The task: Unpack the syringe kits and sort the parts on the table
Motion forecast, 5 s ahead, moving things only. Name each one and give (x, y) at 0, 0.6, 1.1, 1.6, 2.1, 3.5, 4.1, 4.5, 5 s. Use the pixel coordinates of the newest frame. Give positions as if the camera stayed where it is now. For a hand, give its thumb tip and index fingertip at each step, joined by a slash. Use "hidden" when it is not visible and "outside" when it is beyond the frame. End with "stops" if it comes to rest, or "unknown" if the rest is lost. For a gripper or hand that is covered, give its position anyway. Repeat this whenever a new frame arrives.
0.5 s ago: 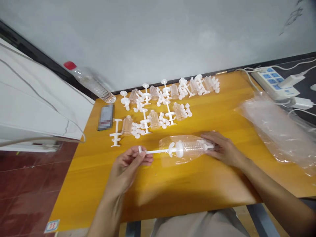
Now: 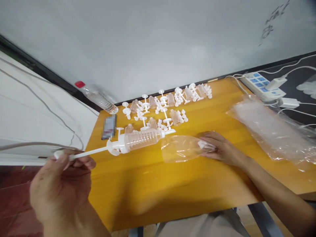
clear syringe barrel: (183, 146) (180, 143) (174, 139) (173, 143) (170, 143) (167, 143) (166, 138) (168, 136) (183, 128)
white syringe plunger with cap: (161, 153) (160, 151) (156, 147) (157, 149) (153, 149) (150, 148) (148, 143) (150, 144) (170, 144)
long white nozzle tip: hidden hidden (195, 129) (195, 133) (193, 133) (188, 134) (198, 105) stops
right hand: (205, 154)/(200, 139) (188, 125)/(199, 140) (184, 126)/(197, 138) (183, 128)/(196, 142) (182, 134)/(193, 147) (183, 140)/(181, 140) (199, 107)/(202, 108) (197, 114)/(200, 116) (186, 129)/(185, 131)

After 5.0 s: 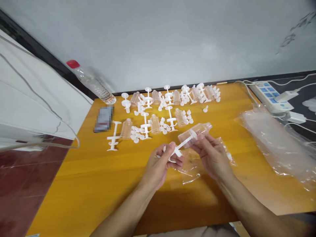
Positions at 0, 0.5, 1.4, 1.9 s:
clear syringe barrel: (196, 133) (216, 121) (208, 112) (207, 112)
white syringe plunger with cap: (178, 149) (197, 110) (199, 119) (197, 117)
left hand: (178, 145)/(177, 154) (199, 116)/(197, 111) (200, 112)/(199, 110) (198, 108)/(197, 106)
right hand: (200, 135)/(197, 137) (212, 118)/(219, 126) (206, 115)/(213, 119) (207, 105)/(207, 106)

